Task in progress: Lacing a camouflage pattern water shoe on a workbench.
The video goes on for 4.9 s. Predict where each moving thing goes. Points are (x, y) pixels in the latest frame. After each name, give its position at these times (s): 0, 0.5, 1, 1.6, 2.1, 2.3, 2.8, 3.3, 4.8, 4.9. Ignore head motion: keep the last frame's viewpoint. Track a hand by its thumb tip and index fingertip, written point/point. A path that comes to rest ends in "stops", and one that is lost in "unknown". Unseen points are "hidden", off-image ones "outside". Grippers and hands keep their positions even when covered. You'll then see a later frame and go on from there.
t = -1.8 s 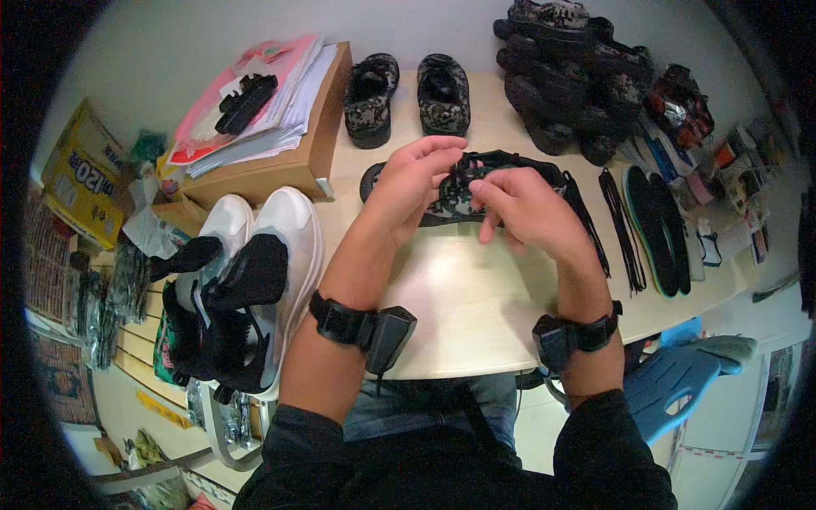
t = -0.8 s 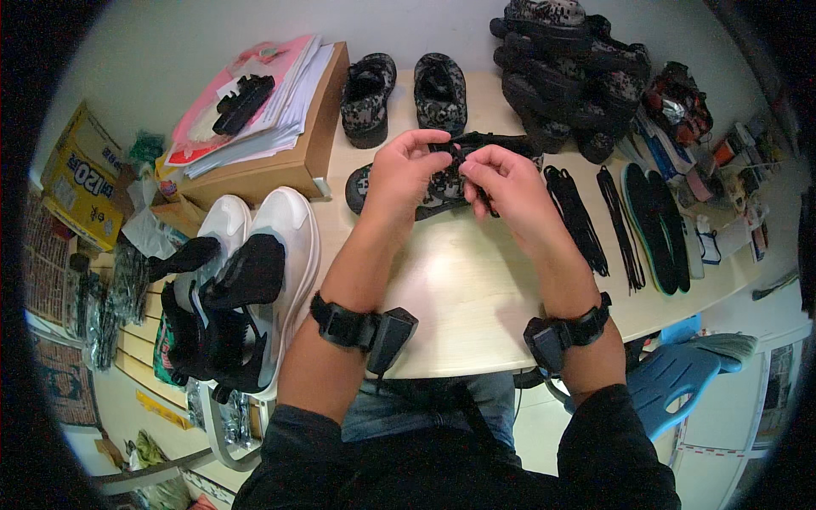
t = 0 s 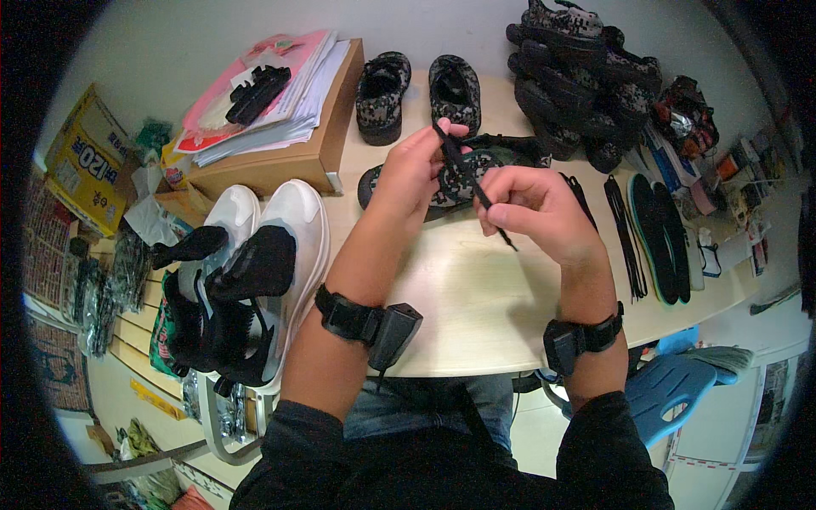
camouflage shoe: (455, 177) (457, 177) (460, 179) (460, 178) (460, 180) (462, 184) (475, 196) (474, 200) (458, 182) (456, 178)
black shoelace: (469, 176) (450, 168) (461, 149) (459, 153) (458, 157) (452, 158) (475, 162) (528, 168) (472, 160) (469, 163)
left hand: (441, 122)/(462, 132) (433, 120)/(460, 131) (439, 122)/(467, 133) (443, 127)/(471, 139) (447, 134)/(473, 147) (443, 133)/(469, 142) (455, 137)/(480, 152) (461, 149)/(480, 159) (464, 150)/(464, 136) (464, 150)/(461, 135)
right hand: (488, 213)/(487, 212) (470, 224)/(475, 217) (497, 172)/(497, 162) (493, 180)/(493, 167) (496, 185)/(495, 176) (496, 182)/(495, 161) (503, 167)/(495, 166) (619, 126)/(616, 117) (498, 186)/(508, 184) (493, 191)/(503, 191)

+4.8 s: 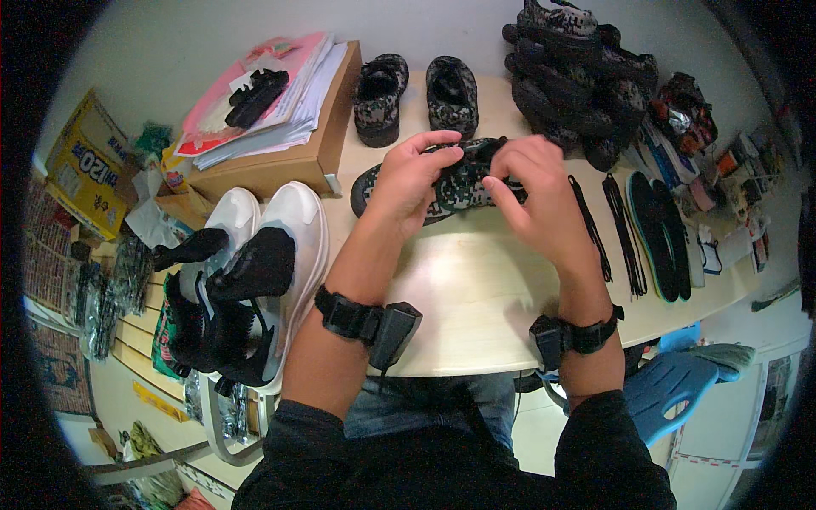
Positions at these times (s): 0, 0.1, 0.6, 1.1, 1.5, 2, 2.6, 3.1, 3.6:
black shoelace: (469, 161) (467, 164) (474, 192) (475, 172) (465, 186) (460, 185) (460, 149) stops
left hand: (462, 151)/(462, 137) (461, 151)/(459, 136) (457, 150)/(453, 129) (470, 154)/(459, 127) (456, 129)/(462, 125) (456, 130)/(471, 134) (442, 121)/(473, 138) (436, 118)/(472, 140) (434, 118)/(473, 142)
right hand: (496, 186)/(506, 184) (491, 191)/(501, 191) (469, 174)/(467, 194) (477, 189)/(480, 193) (481, 235)/(485, 232) (477, 242)/(481, 236) (487, 176)/(490, 167) stops

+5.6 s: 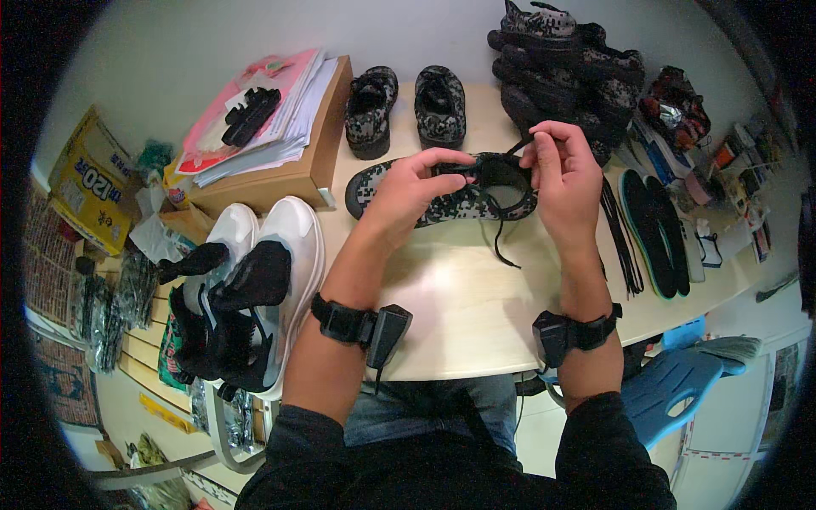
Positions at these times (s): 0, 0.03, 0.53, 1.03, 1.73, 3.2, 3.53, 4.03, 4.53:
black shoelace: (487, 185) (487, 185) (488, 178) (484, 178) (476, 164) (463, 175) (463, 171) (464, 178) (452, 174)
left hand: (462, 183)/(470, 165) (466, 187)/(471, 169) (476, 193)/(476, 187) (477, 191)/(474, 188) (467, 179)/(467, 179) (469, 185)/(472, 158) (473, 180)/(477, 151) (470, 176)/(470, 170) (465, 166)/(464, 167)
right hand: (535, 137)/(531, 135) (536, 136)/(531, 133) (515, 147)/(508, 121) (486, 177)/(479, 161) (506, 157)/(497, 155) (481, 176)/(476, 161) (479, 175)/(476, 161) (498, 173)/(489, 173) (489, 191)/(489, 187)

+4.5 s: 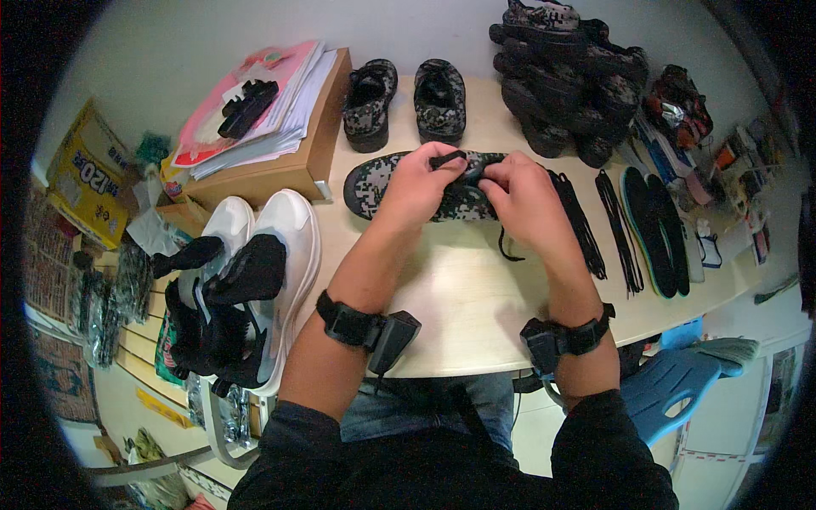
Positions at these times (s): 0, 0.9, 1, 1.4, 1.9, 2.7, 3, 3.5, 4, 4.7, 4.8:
camouflage shoe: (449, 189) (448, 185) (445, 185) (446, 184) (447, 186) (446, 186) (451, 204) (455, 219) stops
black shoelace: (451, 167) (491, 167) (483, 171) (473, 179) (475, 176) (488, 155) (510, 165) (504, 205) (486, 199) (505, 185) (504, 186)
left hand: (464, 160)/(464, 160) (446, 148)/(462, 148) (443, 146)/(459, 149) (441, 140)/(462, 151) (412, 119)/(462, 144) (401, 114)/(459, 138) (430, 128)/(468, 158) (470, 175)/(457, 149) (441, 203)/(463, 160) (490, 189)/(488, 192) (492, 190)/(493, 189)
right hand: (489, 185)/(489, 181) (577, 121)/(576, 120) (563, 131)/(564, 130) (492, 176)/(492, 160) (494, 195)/(483, 159) (530, 133)/(531, 164) (583, 117)/(573, 144) (518, 161)/(525, 191) (508, 158)/(510, 198) (538, 147)/(535, 188) (538, 150)/(534, 190)

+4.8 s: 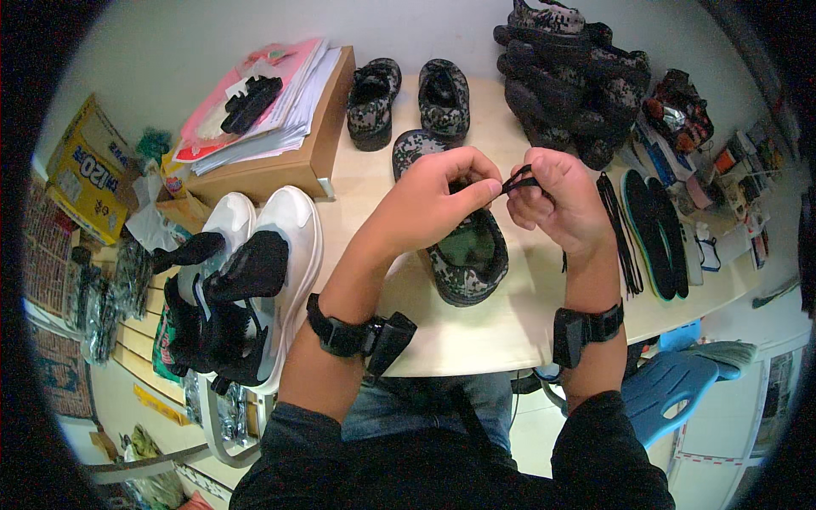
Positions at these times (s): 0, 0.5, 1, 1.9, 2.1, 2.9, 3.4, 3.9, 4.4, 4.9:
black shoelace: (509, 186) (490, 160) (488, 181) (459, 177) (465, 185) (474, 220) (465, 190) (463, 182) (459, 189) (465, 180)
left hand: (496, 190)/(497, 190) (469, 164)/(475, 158) (481, 186)/(493, 164) (432, 196)/(427, 184) (444, 199)/(436, 195) (465, 191)/(467, 209) (459, 197)/(460, 211) (452, 186)/(453, 204) (452, 185)/(454, 202) (443, 175)/(439, 188)
right hand: (543, 152)/(538, 191) (524, 167)/(516, 188) (510, 176)/(492, 179) (510, 164)/(497, 164) (508, 174)/(497, 175) (506, 262)/(501, 255) (478, 180)/(475, 178) (474, 186)/(470, 179) (462, 213)/(463, 201) (497, 170)/(494, 182)

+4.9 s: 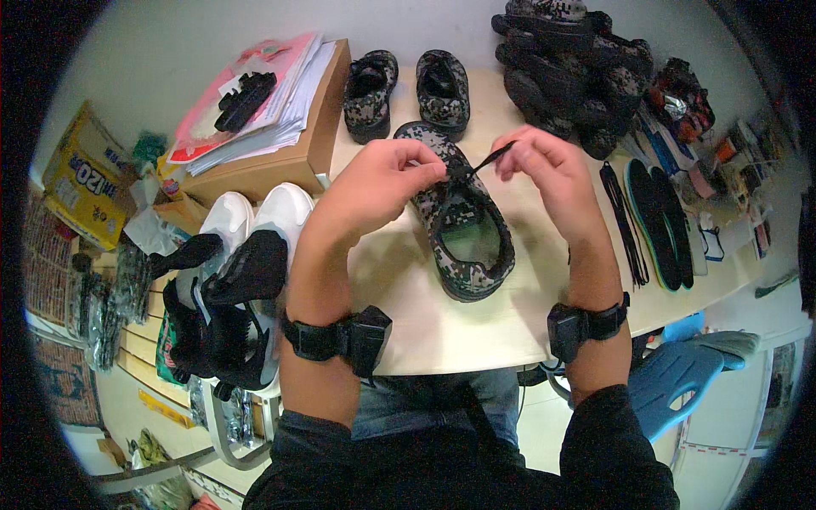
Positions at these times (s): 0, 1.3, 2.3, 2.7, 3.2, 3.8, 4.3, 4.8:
black shoelace: (468, 172) (460, 187) (471, 200) (467, 191) (462, 193) (463, 188) (470, 184) (473, 167)
left hand: (446, 168)/(442, 181) (436, 167)/(437, 163) (455, 186)/(437, 205) (451, 171)/(451, 164) (471, 211)/(456, 214) (439, 210)/(416, 225) (448, 206)/(422, 206) (468, 204)/(464, 197)
right hand: (501, 161)/(498, 174) (495, 203)/(500, 200) (495, 221)/(495, 240) (492, 209)/(481, 216) (464, 197)/(460, 182) (516, 143)/(514, 166) (516, 132)/(499, 148) (490, 156)/(469, 163)

